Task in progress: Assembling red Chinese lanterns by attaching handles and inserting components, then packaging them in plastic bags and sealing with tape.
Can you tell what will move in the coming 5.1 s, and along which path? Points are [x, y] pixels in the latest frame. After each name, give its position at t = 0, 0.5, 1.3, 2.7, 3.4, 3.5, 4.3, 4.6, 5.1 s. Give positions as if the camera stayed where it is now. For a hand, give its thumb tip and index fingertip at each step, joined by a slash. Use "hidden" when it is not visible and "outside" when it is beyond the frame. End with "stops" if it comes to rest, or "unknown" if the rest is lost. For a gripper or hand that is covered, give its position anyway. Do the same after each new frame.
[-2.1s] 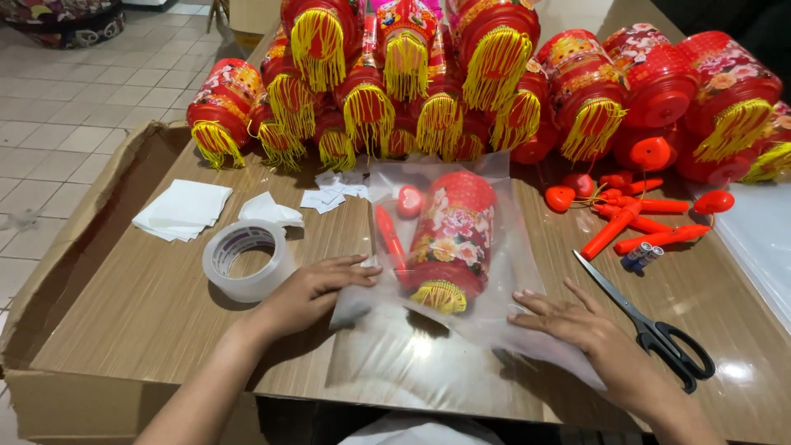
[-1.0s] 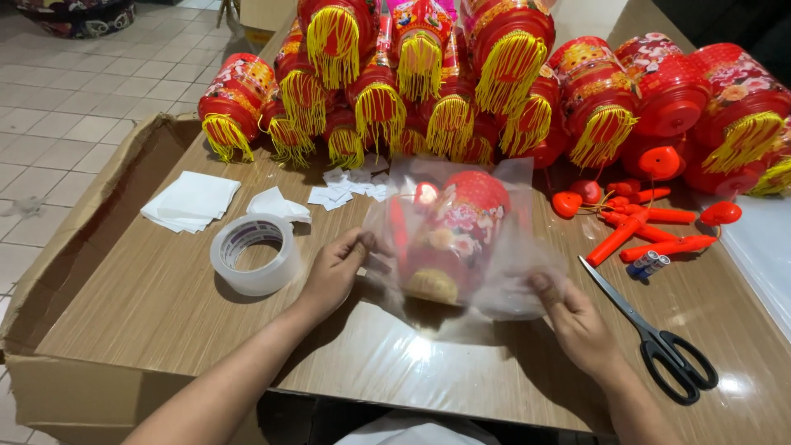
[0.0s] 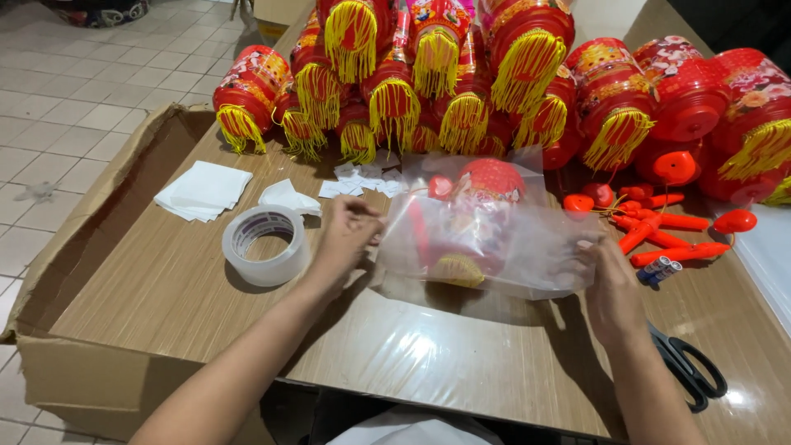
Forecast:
roll of clear tape: [266, 246] [268, 245] [286, 325] [344, 355] [417, 322] [397, 333] [323, 296] stops
crumpled white tissue: [289, 198] [289, 198] [354, 295] [292, 228] stops
left hand: [383, 222]/[369, 209] [301, 273]/[288, 257] [260, 358]/[267, 341] [318, 393]/[332, 368] [393, 366]/[397, 340] [372, 374]/[380, 344] [322, 326]/[313, 319] [317, 323]/[278, 285] [325, 302]/[328, 253]
right hand: [582, 245]/[575, 245] [613, 286]/[654, 265] [365, 305]/[339, 283] [485, 301]/[454, 274] [568, 313]/[546, 299] [606, 340]/[578, 329] [673, 374]/[674, 345] [675, 378]/[695, 352] [697, 385]/[706, 366]

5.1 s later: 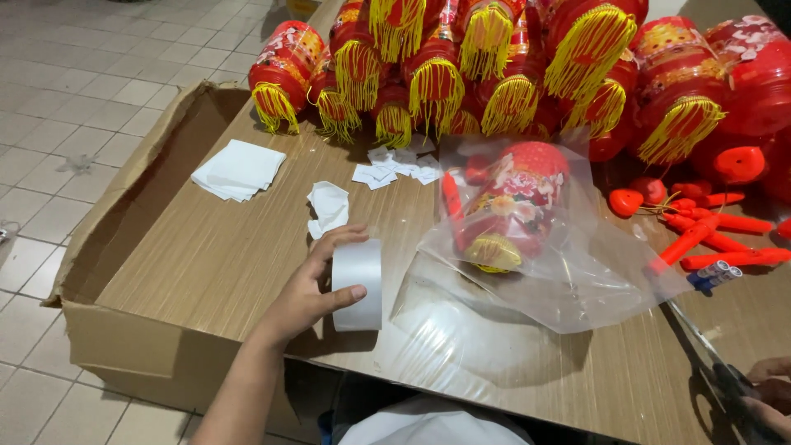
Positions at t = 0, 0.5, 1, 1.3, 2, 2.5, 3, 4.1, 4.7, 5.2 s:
roll of clear tape: [357, 284] [366, 277] [367, 294] [371, 312] [390, 294] [383, 283] [372, 298] [370, 292] stops
black-handled scissors: [714, 360] [734, 378] [409, 295] [390, 289] [403, 288] [411, 286] [452, 257] [448, 248] [445, 246] [448, 252]
left hand: [362, 289]/[366, 239] [380, 309]/[368, 236] [380, 323]/[370, 252] [383, 329]/[375, 260] [401, 312]/[398, 274] [398, 325]/[407, 305] [373, 286]/[382, 256] [329, 300]/[357, 220] [315, 300]/[357, 219] [312, 293]/[325, 206]
right hand: [738, 397]/[750, 378] [685, 423]/[717, 387] [424, 376]/[451, 323] [390, 356]/[428, 288] [403, 328]/[433, 300] [400, 328]/[427, 303] [443, 324]/[473, 265] [491, 315]/[478, 244] [511, 268]/[485, 238] [514, 273]/[492, 248]

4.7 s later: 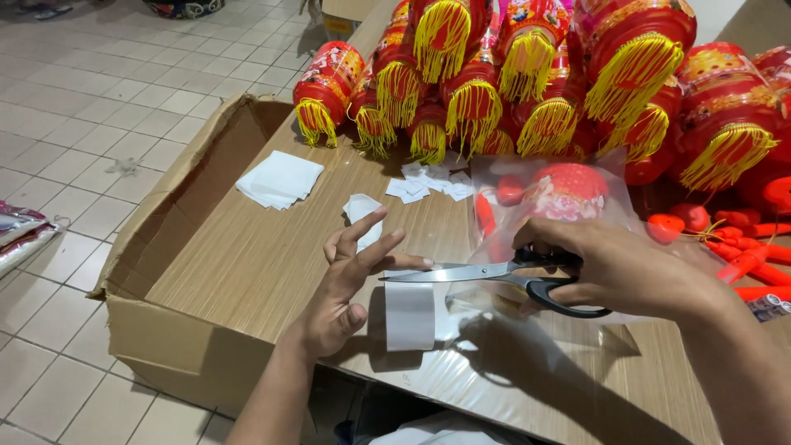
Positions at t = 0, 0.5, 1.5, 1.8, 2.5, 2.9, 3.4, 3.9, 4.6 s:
black-handled scissors: [504, 272] [505, 277] [493, 279] [553, 225] [567, 436] [545, 339] [504, 296] [488, 281] [497, 288]
left hand: [362, 314]/[401, 236] [358, 306]/[372, 223] [409, 278]/[406, 284] [404, 277]/[408, 281] [407, 276]/[418, 261] [404, 275]/[416, 261] [396, 259]/[417, 266] [385, 251]/[417, 258] [382, 251]/[408, 237]
right hand: [548, 291]/[521, 260] [550, 297]/[528, 270] [529, 309]/[513, 247] [568, 292]/[587, 206] outside/[571, 399] [542, 394]/[551, 326] [520, 345]/[522, 285] [501, 331]/[502, 267] [532, 312]/[518, 274]

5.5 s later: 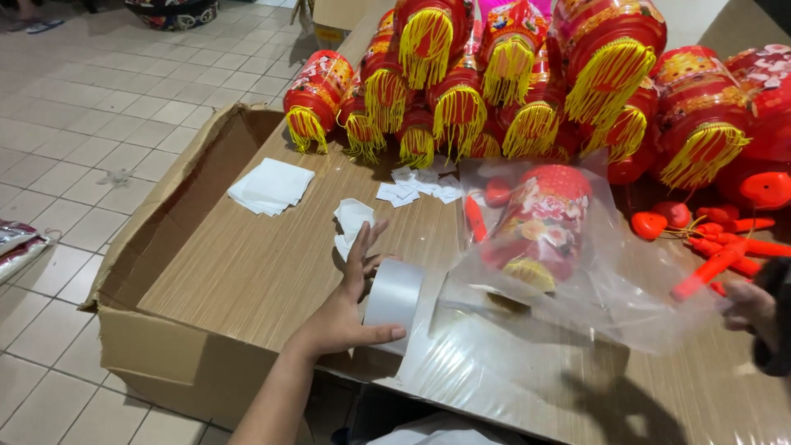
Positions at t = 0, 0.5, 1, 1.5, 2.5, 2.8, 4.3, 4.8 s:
roll of clear tape: [393, 304] [318, 285] [306, 256] [292, 254] stops
black-handled scissors: [771, 315] [720, 361] [684, 349] [679, 344] outside stops
left hand: [404, 331]/[365, 224] [343, 315]/[308, 213] [333, 271]/[322, 185] [367, 277]/[329, 183] outside/[579, 358] [530, 443]/[565, 349] [473, 221]/[485, 237] [505, 242]/[518, 214]
right hand: [716, 283]/[706, 299] [697, 373]/[731, 363] [687, 377]/[709, 367] [685, 378]/[692, 350] [595, 387]/[586, 356] [586, 401]/[578, 386] [642, 272]/[694, 224] [624, 273]/[683, 228]

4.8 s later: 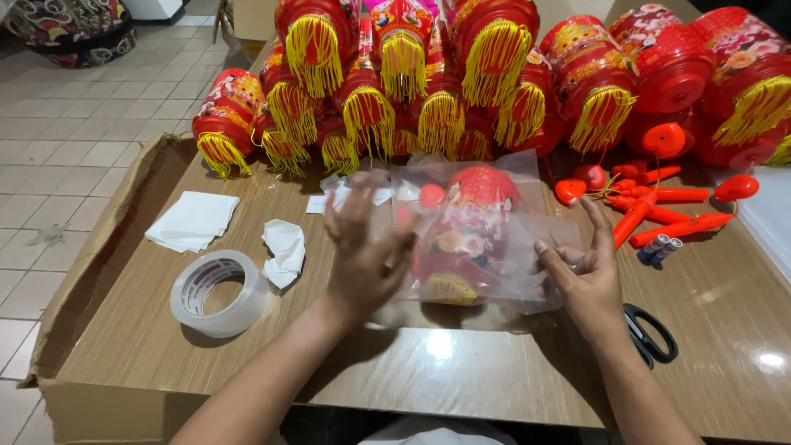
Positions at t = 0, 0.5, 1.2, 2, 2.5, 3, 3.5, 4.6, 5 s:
red lantern kit in clear plastic bag: [470, 237] [476, 230] [468, 227] [467, 229] [467, 228] [462, 227] [461, 225] stops
left hand: [420, 243]/[425, 214] [465, 257]/[468, 242] [464, 256]/[468, 237] [463, 259]/[469, 237] [466, 262]/[470, 238] [460, 268]/[463, 232] [457, 272]/[460, 234] [427, 290]/[408, 211] [425, 317]/[425, 232]
right hand: [541, 250]/[586, 197] [600, 215]/[640, 178] [471, 197]/[466, 177] [463, 223]/[459, 194] [466, 209]/[463, 191] [468, 201]/[466, 191] [466, 202]/[483, 152] [486, 179]/[488, 165] [448, 223]/[445, 203]

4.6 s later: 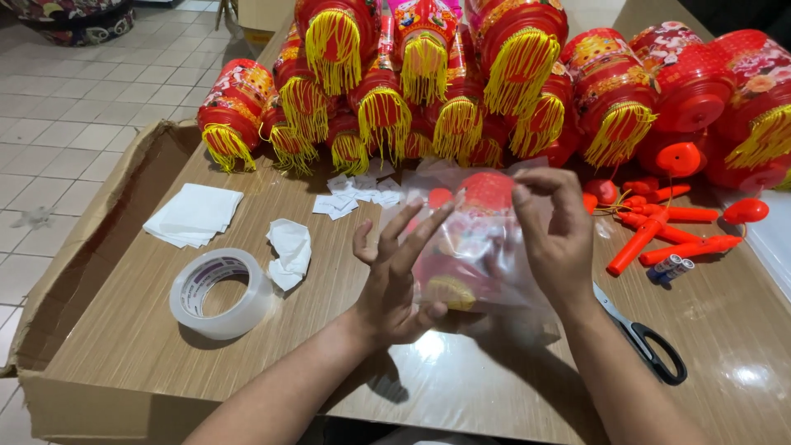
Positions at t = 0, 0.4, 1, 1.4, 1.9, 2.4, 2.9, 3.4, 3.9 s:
small white paper label: hidden hidden hidden hidden hidden hidden [348, 144] [496, 228] [507, 218]
strip of clear tape: hidden [464, 221] [466, 221] [493, 194] [527, 160] [518, 170] [521, 173] [518, 172] [542, 166]
left hand: [449, 310]/[435, 226] [447, 338]/[451, 249] [401, 313]/[427, 233] [382, 229]/[368, 175] [344, 198]/[344, 178] [352, 196]/[347, 189] [348, 150]/[347, 148] [474, 242]/[483, 227] [394, 168]/[387, 167]
right hand: [513, 196]/[515, 180] [473, 240]/[471, 219] [468, 266]/[467, 251] [486, 261]/[489, 232] [512, 223]/[552, 165] [510, 225]/[537, 175] [522, 219]/[543, 172] [524, 222]/[532, 178] [525, 214]/[562, 164]

